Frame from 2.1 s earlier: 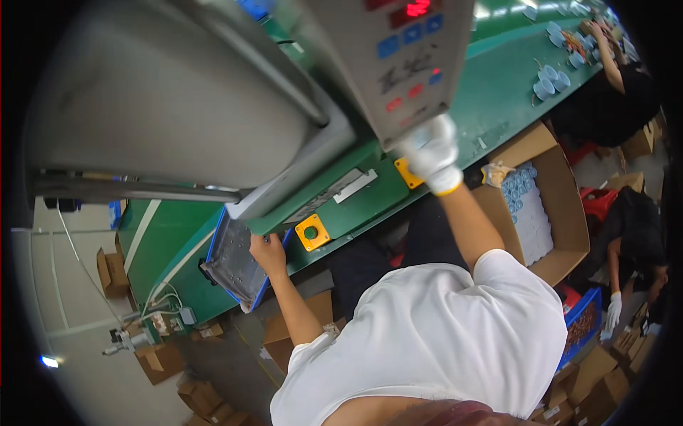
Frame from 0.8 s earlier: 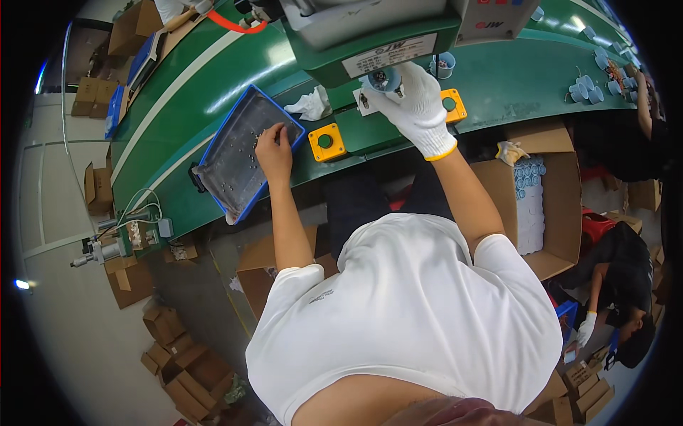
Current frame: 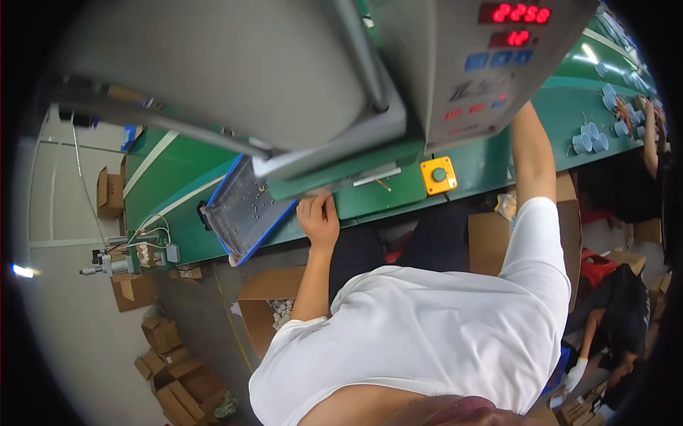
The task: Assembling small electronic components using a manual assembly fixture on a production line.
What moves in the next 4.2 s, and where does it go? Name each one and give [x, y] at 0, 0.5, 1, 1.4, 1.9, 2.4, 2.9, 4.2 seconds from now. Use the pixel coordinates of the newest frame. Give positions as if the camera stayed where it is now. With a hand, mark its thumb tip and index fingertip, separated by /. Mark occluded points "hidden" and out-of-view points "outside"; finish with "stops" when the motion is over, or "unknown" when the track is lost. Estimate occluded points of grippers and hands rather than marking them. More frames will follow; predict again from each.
left hand: [329, 196]/[327, 194] [320, 208]/[319, 205] [322, 194]/[321, 191] [331, 175]/[329, 169] [328, 177]/[325, 172] [349, 142]/[343, 130] [352, 139]/[349, 131] [279, 185]/[267, 181]
right hand: [494, 54]/[502, 44] [461, 163]/[458, 151] [445, 164]/[442, 154] [436, 163]/[436, 157] [436, 166]/[436, 159] [444, 167]/[445, 156] [435, 168]/[435, 160] [416, 174]/[422, 174]

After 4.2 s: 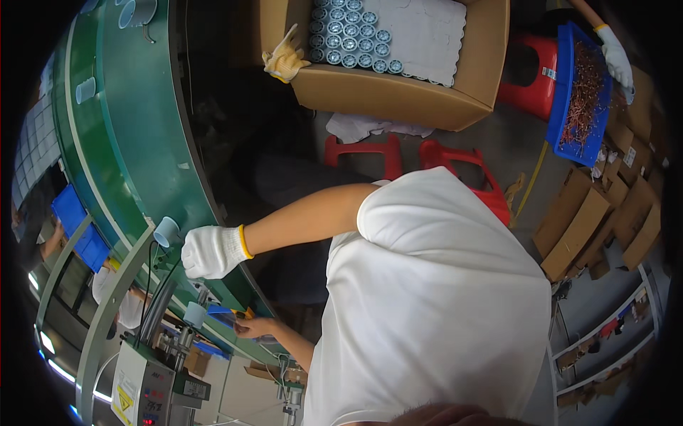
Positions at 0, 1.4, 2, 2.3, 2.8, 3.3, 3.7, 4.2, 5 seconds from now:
light blue plastic cup housing: [166, 231] [166, 231] [164, 230] [163, 230] [197, 318] stops
left hand: [234, 318]/[234, 320] [251, 303]/[248, 301] [258, 311]/[257, 310] [252, 310]/[252, 309] [253, 311]/[250, 310] [252, 314]/[249, 313] [249, 300]/[245, 301] [221, 299]/[221, 298] [224, 290]/[220, 291]
right hand: [205, 272]/[204, 266] [190, 305]/[168, 300] [143, 200]/[133, 192] [161, 224]/[156, 214] [204, 312]/[185, 314] [204, 303]/[183, 305] [198, 254]/[193, 259] [195, 260]/[190, 261] [208, 225]/[189, 230]

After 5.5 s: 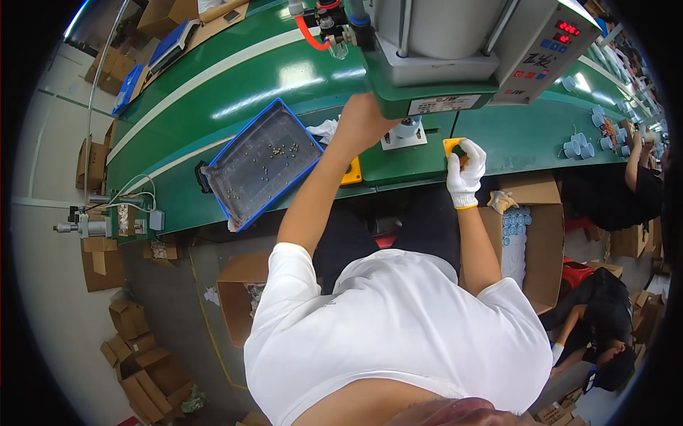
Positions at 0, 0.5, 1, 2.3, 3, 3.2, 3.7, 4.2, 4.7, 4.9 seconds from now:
light blue plastic cup housing: [406, 128] [406, 128] [406, 128] [406, 128] [486, 119] [522, 102] [567, 83] stops
light blue plastic cup housing: hidden hidden hidden hidden hidden hidden [566, 145] [538, 124] [485, 111] [477, 106]
light blue plastic cup housing: hidden hidden hidden hidden hidden hidden hidden [530, 144] [487, 137] [488, 136]
light blue plastic cup housing: [578, 146] [578, 146] [578, 146] [578, 146] [578, 146] [578, 146] [577, 134] [560, 130] hidden hidden
left hand: [404, 115]/[394, 103] [409, 118]/[403, 105] [356, 169]/[350, 167] [330, 154]/[330, 148] [353, 144]/[353, 141] [348, 146]/[346, 142] [343, 147]/[341, 146] [340, 150]/[338, 148] [353, 143]/[352, 141] [354, 145]/[353, 143]
right hand: [453, 155]/[462, 143] [453, 155]/[464, 143] [462, 146]/[460, 139] [430, 139]/[450, 116] [470, 96]/[487, 92] [472, 60]/[475, 62] [572, 129]/[582, 127] [534, 127]/[538, 128] [488, 104]/[496, 97] [481, 116]/[486, 110]

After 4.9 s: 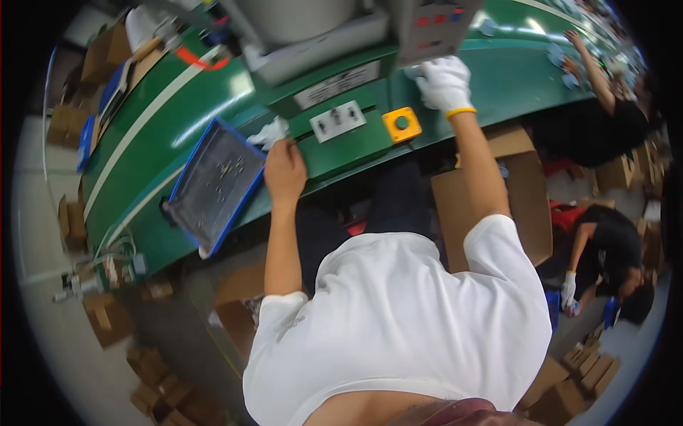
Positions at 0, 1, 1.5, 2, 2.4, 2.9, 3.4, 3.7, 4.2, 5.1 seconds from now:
light blue plastic cup housing: [414, 71] [332, 111] stops
left hand: [293, 145]/[292, 144] [292, 148]/[292, 145] [288, 179]/[286, 172] [282, 157]/[281, 154] [296, 140]/[296, 136] [301, 145]/[297, 144] [328, 100]/[319, 85] [335, 102]/[326, 86] [300, 168]/[292, 164] [218, 164]/[217, 164]
right hand: [421, 80]/[426, 73] [319, 115]/[335, 92] [403, 126]/[403, 114] [391, 112]/[391, 105] [382, 114]/[384, 103] [397, 121]/[397, 112] [400, 131]/[404, 115] [400, 130]/[404, 114] [404, 129]/[404, 119] [408, 124]/[405, 114]

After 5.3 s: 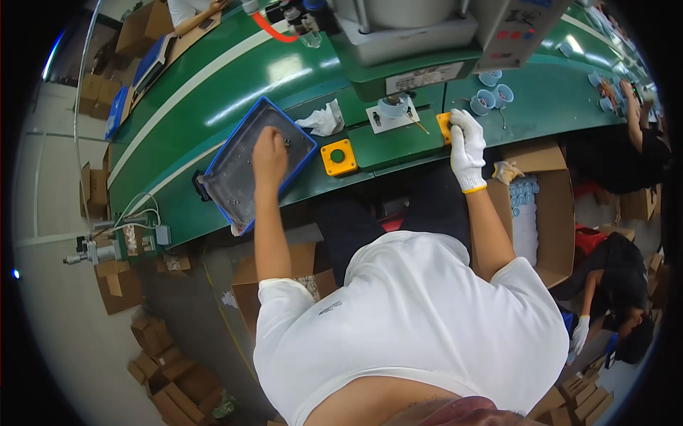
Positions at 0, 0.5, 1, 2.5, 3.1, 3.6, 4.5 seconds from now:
light blue plastic cup housing: [482, 102] [482, 102] [482, 102] [413, 106] [392, 107] stops
left hand: [280, 134]/[280, 135] [363, 103]/[360, 97] [368, 85]/[366, 72] [361, 139]/[357, 140] [347, 154]/[343, 150] [343, 139]/[341, 138] [358, 127]/[354, 124]

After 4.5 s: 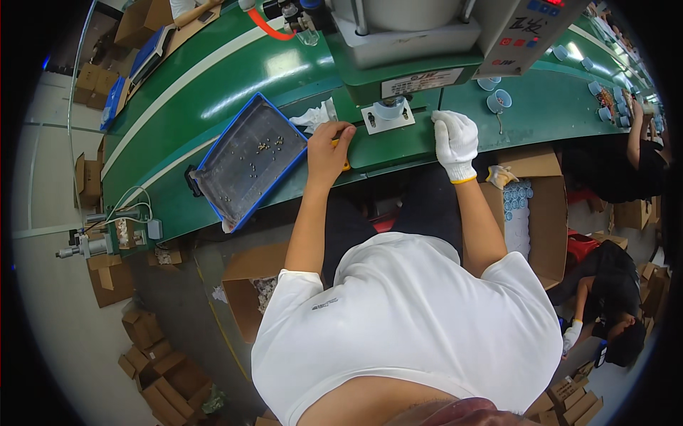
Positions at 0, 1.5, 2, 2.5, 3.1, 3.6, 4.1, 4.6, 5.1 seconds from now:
light blue plastic cup housing: [498, 101] [498, 101] [498, 101] [498, 101] [498, 101] [501, 100] [390, 104] stops
left hand: [352, 127]/[348, 124] [276, 149]/[272, 145] [268, 149]/[266, 149] [356, 135]/[353, 131] [354, 138]/[352, 134] stops
right hand: [439, 121]/[437, 116] [464, 144]/[462, 127] [456, 140]/[461, 124] [389, 116]/[411, 84] [448, 58]/[457, 53] [490, 97]/[505, 95] [379, 113]/[394, 89] [377, 112]/[394, 95] [388, 111]/[405, 90]

